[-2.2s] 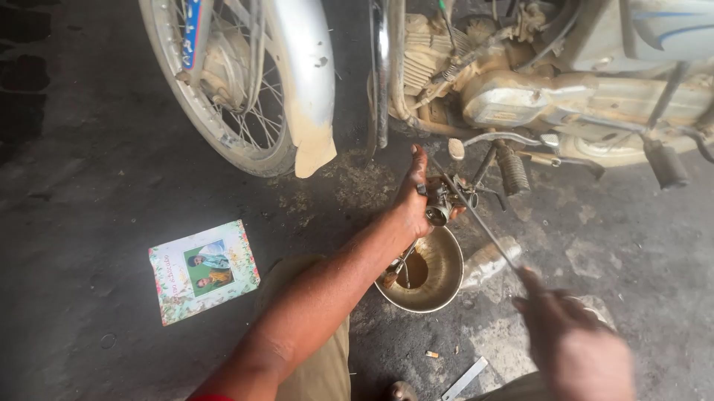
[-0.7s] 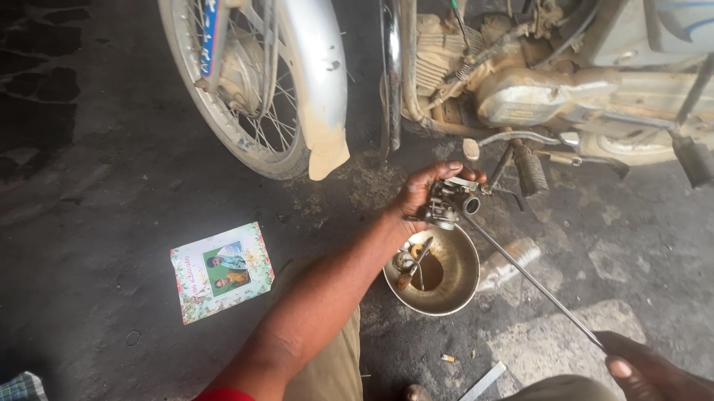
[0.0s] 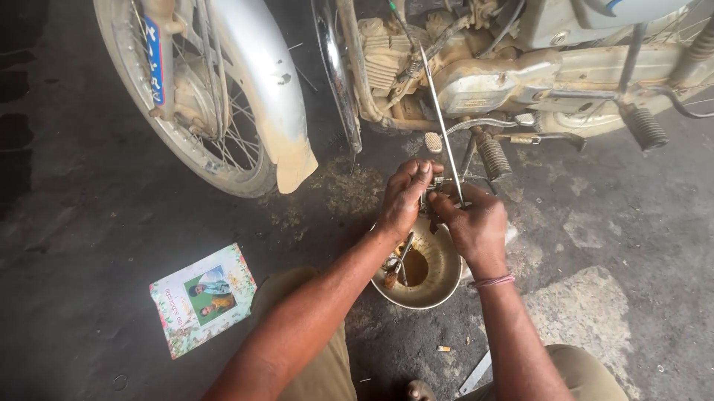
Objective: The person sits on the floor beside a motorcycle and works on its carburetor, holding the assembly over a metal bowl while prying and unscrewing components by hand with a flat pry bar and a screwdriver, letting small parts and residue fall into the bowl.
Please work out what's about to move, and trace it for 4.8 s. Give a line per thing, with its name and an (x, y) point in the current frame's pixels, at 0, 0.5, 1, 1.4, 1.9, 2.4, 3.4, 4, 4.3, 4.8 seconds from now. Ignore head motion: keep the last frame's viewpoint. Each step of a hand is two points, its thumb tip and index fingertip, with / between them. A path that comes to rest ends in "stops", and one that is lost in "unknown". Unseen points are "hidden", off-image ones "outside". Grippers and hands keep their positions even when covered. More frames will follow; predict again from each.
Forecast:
metal carburetor body: (434, 196) (418, 185) (402, 192) (391, 211) (389, 216) (398, 222) (401, 230) (398, 236) (378, 232) (407, 229)
long steel screwdriver: (446, 141) (606, 135) (483, 308) stops
dark-handled cleaning brush: (399, 261) (399, 261) (399, 261) (399, 261) (419, 246) (456, 202) (456, 212) (457, 216) (422, 264) (473, 201)
left hand: (423, 165)/(439, 170) (400, 152)/(418, 161) (399, 162)/(407, 166) (395, 190)/(399, 192) (385, 191)/(392, 199) (403, 193)/(407, 204) (403, 203)/(406, 205) (404, 208)/(401, 210) (372, 205)/(376, 208) (405, 208)/(408, 212)
right hand: (436, 197)/(442, 192) (534, 209)/(527, 221) (551, 334)/(555, 339) (395, 270)/(392, 262) (405, 243)/(413, 244) (419, 202)/(412, 202) (433, 206)/(429, 219) (435, 210)/(430, 210) (398, 261)/(401, 258) (447, 193)/(440, 197)

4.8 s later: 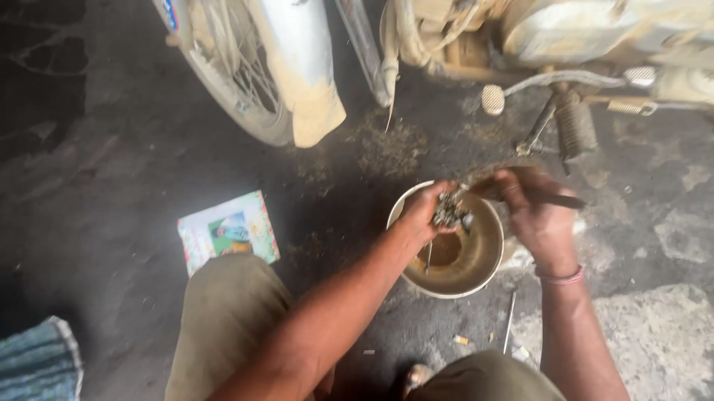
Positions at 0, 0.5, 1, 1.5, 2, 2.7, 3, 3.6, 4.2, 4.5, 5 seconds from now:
metal carburetor body: (451, 209) (452, 209) (448, 211) (451, 215) (428, 210) (441, 214) (444, 215) (446, 207) (427, 203) (418, 209) (456, 155)
dark-handled cleaning brush: (524, 195) (527, 195) (526, 199) (539, 209) (458, 248) (530, 212) (539, 212) (506, 206) (447, 243) (433, 229) (434, 254)
left hand: (452, 185)/(455, 190) (453, 182)/(451, 185) (449, 184)/(453, 187) (455, 187)/(455, 189) (412, 189)/(418, 187) (432, 189)/(436, 191) (441, 193)/(444, 193) (444, 194)/(445, 195) (419, 202)/(420, 179) (413, 187)/(416, 182) (455, 107)/(471, 133)
right hand: (500, 175)/(491, 179) (500, 171)/(490, 183) (490, 176)/(487, 179) (510, 178)/(501, 184) (441, 248)/(445, 250) (505, 189)/(496, 194) (504, 187)/(490, 197) (487, 191)/(484, 199) (443, 241)/(439, 242) (440, 232)/(443, 228) (470, 210)/(468, 208)

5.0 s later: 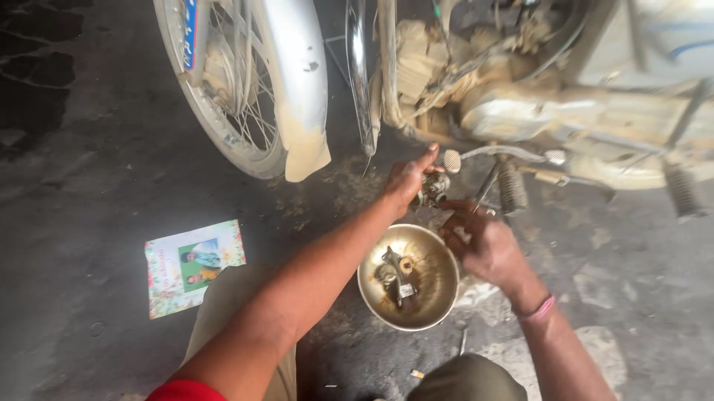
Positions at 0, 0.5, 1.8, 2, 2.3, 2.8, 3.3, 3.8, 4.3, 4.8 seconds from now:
metal carburetor body: (433, 188) (455, 191) (452, 194) (456, 190) (455, 191) (451, 205) (449, 210) (435, 209) (450, 224) (470, 219)
left hand: (436, 148)/(446, 172) (466, 149)/(471, 175) (485, 149)/(466, 181) (482, 143)/(465, 178) (477, 149)/(464, 179) (468, 165)/(456, 192) (451, 164)/(464, 196) (428, 182)/(437, 203) (441, 215)/(448, 207) (454, 224)/(459, 203)
right hand: (445, 234)/(443, 233) (439, 244)/(445, 240) (446, 271)/(441, 255) (445, 271)/(439, 253) (437, 255)/(436, 239) (446, 255)/(437, 249) (431, 236)/(452, 198) (428, 252)/(445, 206) (459, 227)/(478, 206) (475, 231)/(490, 202)

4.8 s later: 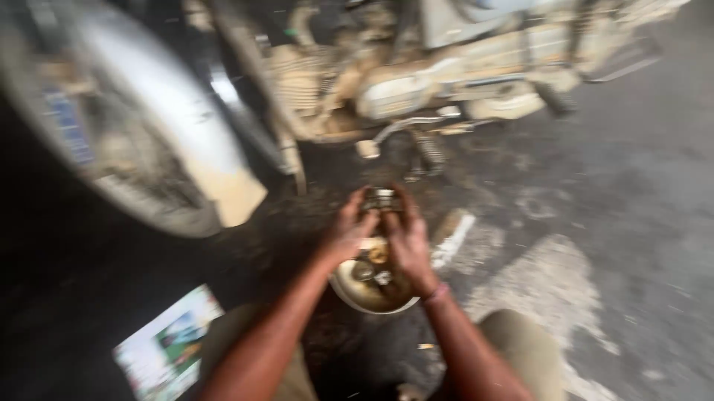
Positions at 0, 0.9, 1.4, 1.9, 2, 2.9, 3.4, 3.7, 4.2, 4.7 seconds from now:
metal carburetor body: (382, 203) (367, 220) (364, 223) (354, 213) (365, 210) (347, 222) (338, 218) (345, 221) (349, 224) (351, 247)
left hand: (372, 213)/(371, 193) (356, 209)/(363, 198) (349, 206)/(356, 207) (336, 192)/(357, 195) (339, 190)/(365, 192) (331, 184)/(350, 198) (311, 174)/(339, 196) (320, 176)/(348, 195) (316, 177)/(351, 194) (337, 201)/(363, 229)
right hand: (385, 213)/(389, 182) (388, 212)/(391, 183) (359, 232)/(360, 202) (366, 205)/(348, 196) (371, 196)/(347, 185) (358, 238)/(354, 231) (375, 231)/(385, 231) (354, 281)/(360, 297) (347, 295)/(349, 304) (388, 239)/(385, 237)

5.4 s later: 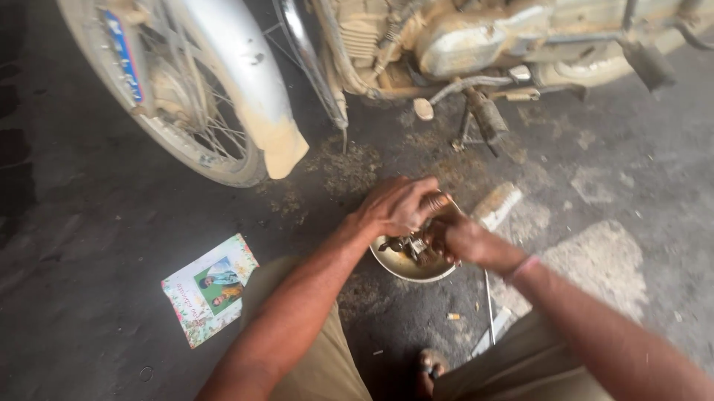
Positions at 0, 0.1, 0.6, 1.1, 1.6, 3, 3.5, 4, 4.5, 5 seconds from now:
metal carburetor body: (424, 225) (421, 223) (428, 220) (432, 224) (425, 217) (398, 177) (400, 175) (426, 149) (441, 168) (439, 169)
left hand: (442, 202)/(425, 206) (438, 198)/(423, 206) (440, 200)/(431, 206) (443, 205)/(434, 208) (434, 199)/(427, 203) (384, 148)/(395, 156) (393, 141)/(400, 150) (384, 110)/(414, 109) (386, 124)/(419, 116) (390, 122)/(436, 137)
right hand: (436, 238)/(431, 235) (438, 232)/(438, 226) (437, 222)/(448, 211) (445, 230)/(443, 238) (441, 223)/(442, 229) (387, 241)/(388, 247) (412, 216)/(401, 198) (450, 212)/(447, 224) (463, 229)/(457, 232) (460, 223)/(455, 221)

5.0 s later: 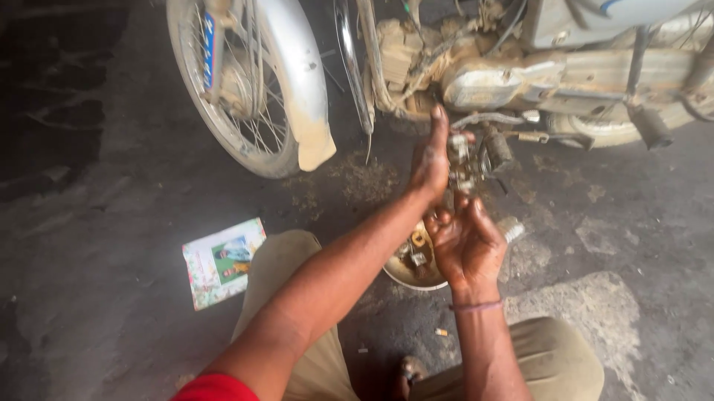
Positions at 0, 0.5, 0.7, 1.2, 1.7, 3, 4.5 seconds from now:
metal carburetor body: (465, 164) (404, 178) (408, 198) (420, 196) (421, 204) (435, 207) (436, 195)
dark-handled cleaning brush: (416, 256) (416, 256) (428, 262) (459, 253) (479, 231) (468, 190) (469, 177)
left hand: (428, 113)/(467, 137) (400, 140)/(410, 152) (405, 155)/(413, 169) (415, 154)/(428, 175) (428, 174)/(433, 185) (441, 180)/(446, 190) (432, 174)/(441, 179)
right hand: (477, 206)/(472, 204) (426, 240)/(433, 240) (420, 265)/(431, 262) (439, 255)/(451, 255) (468, 218)/(459, 221) (454, 184)/(452, 188) (455, 171)/(454, 176)

